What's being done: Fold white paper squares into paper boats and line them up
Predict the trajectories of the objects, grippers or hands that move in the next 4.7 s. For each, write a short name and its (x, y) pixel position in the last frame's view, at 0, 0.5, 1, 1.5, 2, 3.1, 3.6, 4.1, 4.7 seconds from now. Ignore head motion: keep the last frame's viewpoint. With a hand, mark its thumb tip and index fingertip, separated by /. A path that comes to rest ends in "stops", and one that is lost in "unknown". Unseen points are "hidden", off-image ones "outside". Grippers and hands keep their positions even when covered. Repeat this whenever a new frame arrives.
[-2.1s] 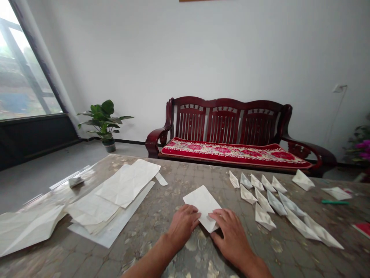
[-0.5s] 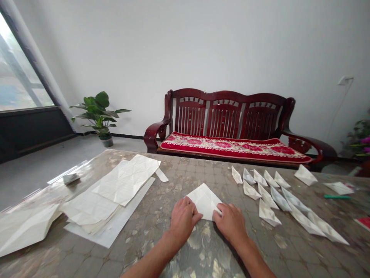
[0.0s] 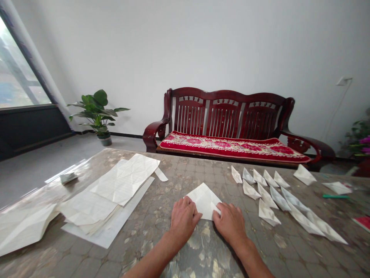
left hand: (199, 214)/(195, 215) (198, 214)/(197, 211) (203, 218)/(212, 218) (208, 236)/(213, 215) (207, 224)/(213, 204) (200, 230)/(206, 217) (186, 207)/(197, 204) (201, 212)/(203, 213) (200, 204)/(198, 207)
right hand: (218, 211)/(218, 215) (218, 211)/(218, 213) (219, 210)/(223, 210) (227, 205)/(225, 204) (207, 220)/(205, 202) (214, 214)/(209, 204) (214, 208)/(210, 199) (218, 211)/(212, 214) (216, 213)/(214, 218)

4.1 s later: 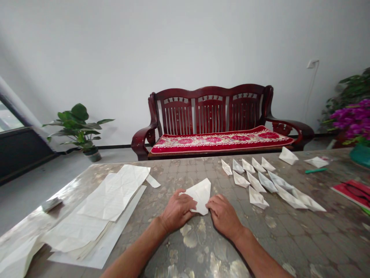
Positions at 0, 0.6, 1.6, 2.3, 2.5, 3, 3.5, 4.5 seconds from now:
left hand: (195, 211)/(197, 211) (194, 203)/(193, 206) (192, 196)/(189, 201) (192, 197)/(190, 199) (192, 197)/(190, 199) (192, 196)/(190, 192) (191, 192)/(193, 185) (197, 201)/(199, 190)
right hand: (211, 207)/(206, 210) (209, 209)/(208, 214) (207, 208)/(202, 203) (206, 207)/(199, 202) (205, 207)/(199, 202) stops

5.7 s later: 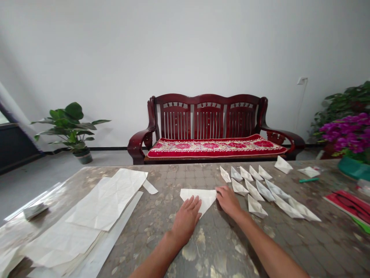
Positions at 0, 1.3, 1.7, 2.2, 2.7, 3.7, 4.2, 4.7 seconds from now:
left hand: (198, 214)/(202, 202) (199, 214)/(202, 203) (198, 209)/(199, 208) (192, 207)/(195, 199) (197, 212)/(199, 199) (188, 200)/(189, 197) (188, 204)/(189, 191) (189, 204)/(187, 202)
right hand: (219, 194)/(215, 190) (209, 195)/(207, 195) (203, 199)/(199, 200) (206, 202)/(201, 201) (201, 210)/(202, 197) (209, 199)/(209, 195) (208, 201)/(208, 195) (210, 196)/(208, 193)

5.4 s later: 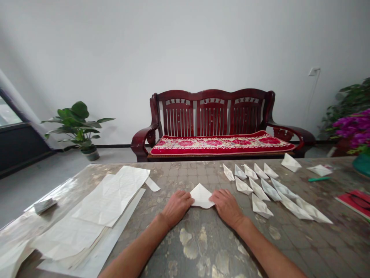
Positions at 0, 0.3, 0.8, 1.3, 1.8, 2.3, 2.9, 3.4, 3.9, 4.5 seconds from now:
white paper boat: (261, 207) (261, 207) (261, 207) (261, 207) (261, 207) (261, 206) (222, 208) (217, 210) (212, 211) (211, 214)
left hand: (192, 205)/(191, 205) (192, 199)/(189, 205) (188, 196)/(186, 193) (193, 204)/(199, 197) (191, 206)/(190, 193) (193, 206)/(197, 191) (220, 214)/(219, 204) (216, 211)/(214, 207) (213, 217)/(215, 209) (214, 215)/(218, 217)
right hand: (214, 200)/(211, 203) (214, 200)/(215, 203) (218, 196)/(218, 195) (214, 203)/(206, 198) (224, 207)/(216, 200) (273, 218)/(268, 212) (229, 215)/(230, 221) (220, 221)/(218, 218) (215, 219)/(219, 223) (214, 221)/(220, 229)

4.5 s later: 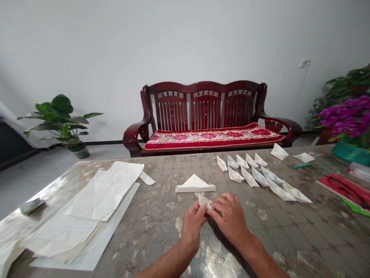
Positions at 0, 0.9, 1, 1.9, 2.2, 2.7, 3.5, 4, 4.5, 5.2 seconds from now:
white paper boat: (205, 202) (205, 205) (206, 206) (205, 205) (207, 208) (213, 210) (213, 209) (224, 195) (279, 197) (269, 194)
left hand: (208, 203)/(211, 205) (212, 207)/(210, 204) (212, 207)/(209, 205) (210, 207)/(210, 208) (211, 209)/(210, 208) (206, 204)/(207, 202) (205, 201)/(202, 198) (196, 198)/(194, 194) (201, 202)/(201, 200) (201, 203)/(203, 206)
right hand: (207, 208)/(213, 215) (213, 209)/(212, 207) (213, 210)/(211, 209) (210, 212)/(215, 218) (209, 216)/(215, 224) (216, 213)/(218, 213) (229, 213)/(221, 209) (242, 201)/(238, 203) (295, 210)/(292, 209) (282, 205)/(280, 203)

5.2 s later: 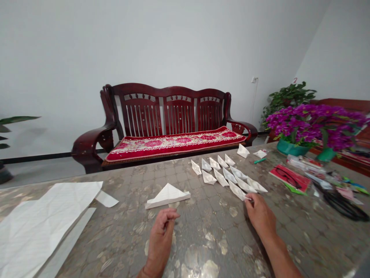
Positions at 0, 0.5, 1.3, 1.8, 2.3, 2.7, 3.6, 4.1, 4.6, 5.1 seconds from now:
folded white paper sheet: (168, 195) (168, 195) (168, 195) (167, 196) (167, 194) (168, 194) (166, 193) (174, 190) (168, 192) (168, 194)
left hand: (175, 217)/(177, 219) (175, 217)/(178, 220) (149, 204)/(147, 194) (151, 202)/(153, 197) (163, 211)/(173, 202) (165, 211)/(168, 197) (160, 203)/(165, 199) (163, 209)/(171, 198) (167, 208)/(170, 192) (167, 210)/(169, 193)
right hand: (248, 199)/(246, 198) (246, 199)/(247, 193) (211, 206)/(206, 194) (181, 194)/(180, 193) (180, 194)/(177, 192) (175, 201)/(174, 199) (177, 194)/(176, 197) (170, 197)/(172, 187) (171, 194)/(165, 196) (170, 194)/(164, 198)

